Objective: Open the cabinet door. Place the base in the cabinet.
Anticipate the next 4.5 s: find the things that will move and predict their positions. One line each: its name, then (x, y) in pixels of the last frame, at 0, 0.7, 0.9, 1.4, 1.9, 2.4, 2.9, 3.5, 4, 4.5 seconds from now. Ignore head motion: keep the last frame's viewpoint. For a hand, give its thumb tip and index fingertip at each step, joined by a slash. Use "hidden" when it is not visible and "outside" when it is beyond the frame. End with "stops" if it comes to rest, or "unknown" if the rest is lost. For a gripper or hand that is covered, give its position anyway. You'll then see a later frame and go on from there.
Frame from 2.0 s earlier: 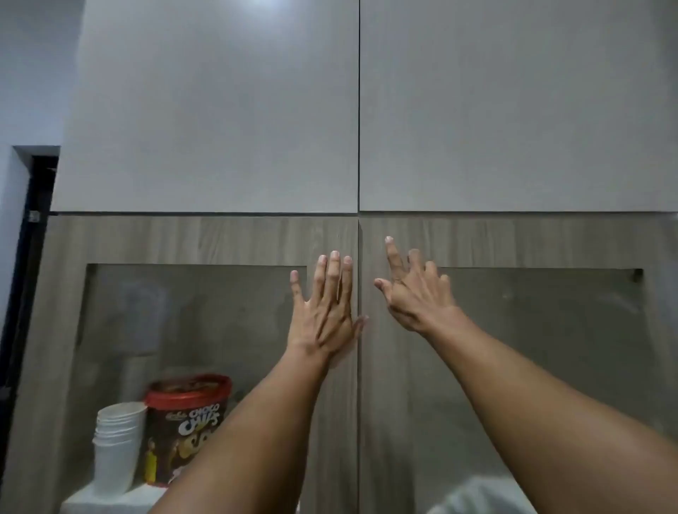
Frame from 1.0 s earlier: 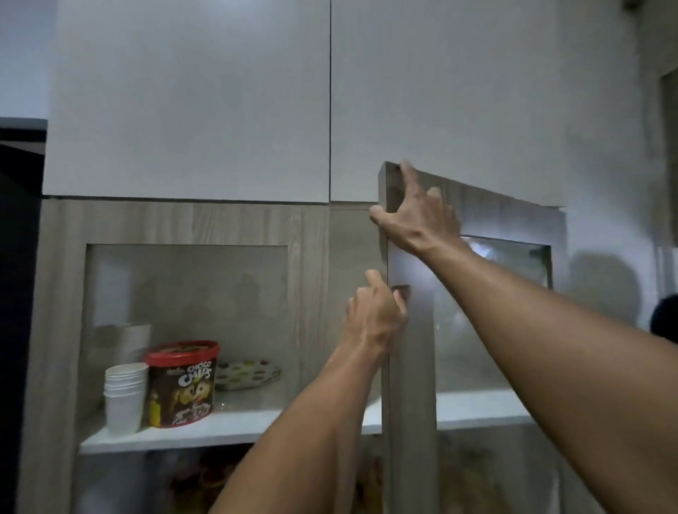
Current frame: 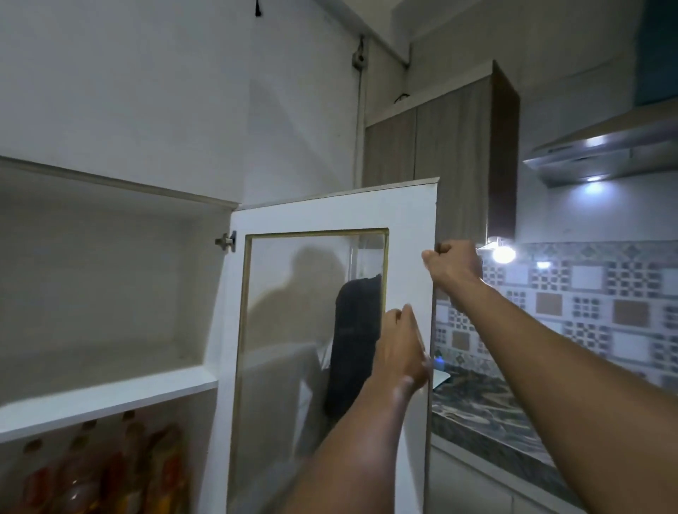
left hand: (427, 344)/(417, 313) (307, 353)/(294, 317) (147, 363)/(120, 319) outside unknown
right hand: (425, 251)/(426, 258) (342, 288)/(348, 270) (181, 339)/(202, 314) outside unknown

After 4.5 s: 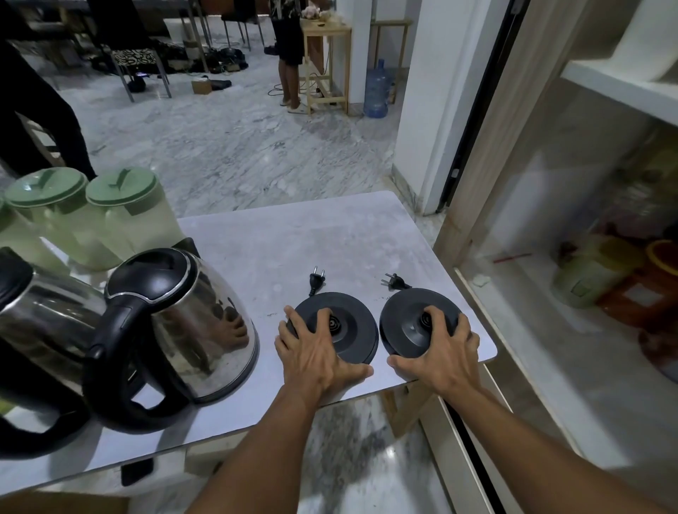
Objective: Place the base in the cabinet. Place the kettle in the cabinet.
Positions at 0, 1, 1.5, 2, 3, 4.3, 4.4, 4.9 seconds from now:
round black kettle base: (334, 330) (350, 103) hidden hidden hidden hidden hidden hidden
round black kettle base: (421, 323) (629, 165) hidden hidden hidden hidden hidden hidden
steel kettle with black handle: (37, 344) (37, 344) hidden hidden hidden (18, 355) (45, 343) (50, 289)
steel kettle with black handle: (175, 334) (175, 334) hidden hidden hidden (162, 337) (180, 330) (199, 341)
left hand: (371, 370)/(328, 315) (415, 242)/(356, 127) unknown
right hand: (392, 361)/(426, 312) (514, 232)/(636, 136) unknown

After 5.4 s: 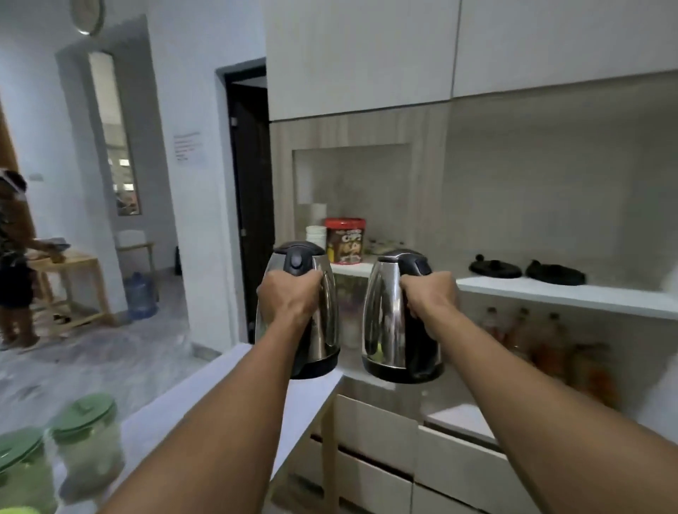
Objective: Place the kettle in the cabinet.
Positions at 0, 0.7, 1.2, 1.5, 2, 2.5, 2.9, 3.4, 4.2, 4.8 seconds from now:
round black kettle base: (556, 274) (556, 274) (556, 274) (556, 274) (556, 274) (561, 274) (555, 267) (550, 260) stops
steel kettle with black handle: (299, 309) (501, 234) (502, 226) (499, 233) (504, 236) (504, 236) (504, 233) stops
steel kettle with black handle: (403, 316) (600, 242) (577, 230) (566, 235) (565, 239) (568, 240) (563, 234) (557, 230) stops
left hand: (312, 270)/(302, 278) (514, 204)/(511, 212) (515, 200)/(506, 209) (506, 208)/(500, 217) (512, 218)/(508, 222) (517, 242)/(505, 243) (515, 255)/(507, 255) (508, 250)/(501, 250) (536, 250)/(528, 247) (576, 257)/(569, 250)
right hand: (400, 281)/(406, 289) (606, 215)/(607, 222) (582, 210)/(583, 217) (572, 215)/(575, 222) (571, 227)/(570, 230) (563, 255)/(577, 257) (551, 257)/(569, 259) (546, 251)/(565, 252) (575, 262)/(587, 262) (639, 272)/(663, 270)

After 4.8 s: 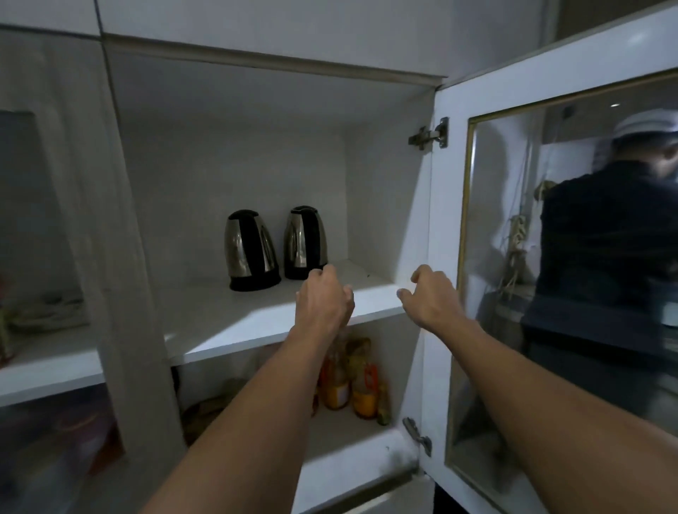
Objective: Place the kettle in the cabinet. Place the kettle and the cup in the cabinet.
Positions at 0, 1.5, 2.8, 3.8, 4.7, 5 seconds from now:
lime yellow pitcher: hidden hidden hidden hidden (295, 263) (235, 254)
clear jug with green lid: hidden hidden hidden hidden (214, 270) (177, 271)
right hand: (400, 287)/(414, 278) outside unknown

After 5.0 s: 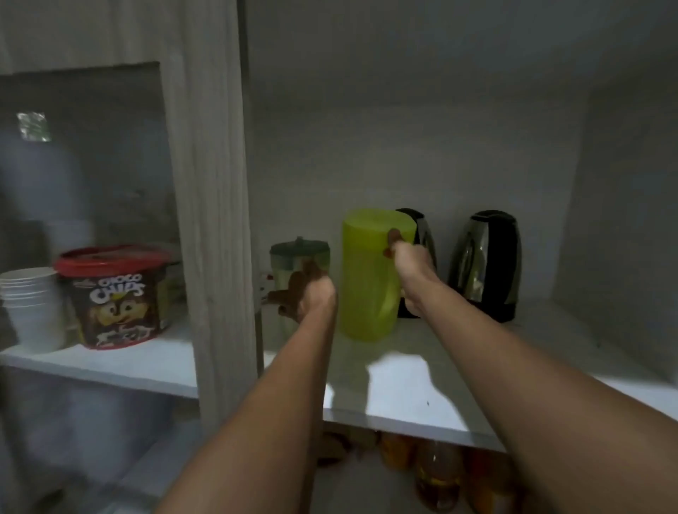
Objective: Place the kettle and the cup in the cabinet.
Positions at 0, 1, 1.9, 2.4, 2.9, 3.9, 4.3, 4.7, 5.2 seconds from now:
lime yellow pitcher: (374, 273) (343, 248) (344, 240) stops
clear jug with green lid: (300, 281) (301, 249) stops
clear jug with green lid: hidden hidden hidden hidden hidden hidden hidden outside (410, 346)
clear jug with green lid: hidden hidden hidden hidden hidden hidden hidden outside (506, 347)
left hand: (312, 264)/(306, 279) (302, 234)/(287, 252) (149, 382)/(149, 399) unknown
right hand: (388, 227)/(373, 256) (354, 211)/(375, 221) (242, 362)/(270, 342) unknown

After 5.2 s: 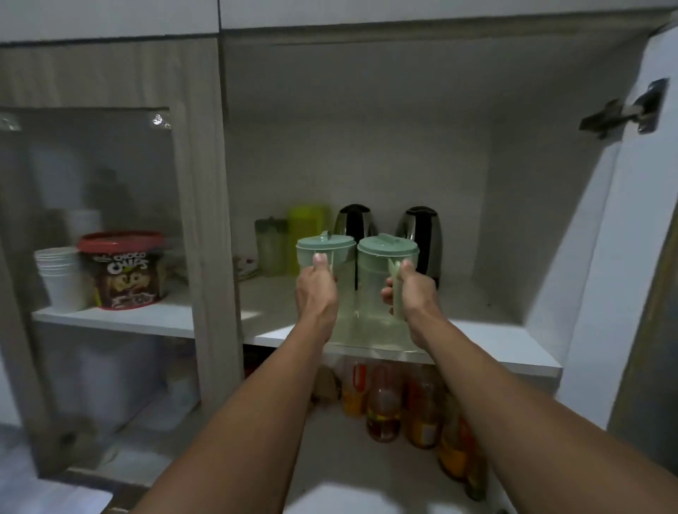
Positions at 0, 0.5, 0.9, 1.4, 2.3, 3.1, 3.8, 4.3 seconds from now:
clear jug with green lid: (326, 286) (275, 264) (277, 260) (273, 252) stops
clear jug with green lid: (386, 288) (320, 266) (320, 257) stops
left hand: (316, 252)/(335, 269) (266, 244)/(269, 255) (269, 237)/(271, 253) (284, 269)/(279, 291) unknown
right hand: (407, 261)/(383, 282) (328, 243)/(316, 255) (316, 227)/(309, 248) (328, 262)/(326, 281) unknown

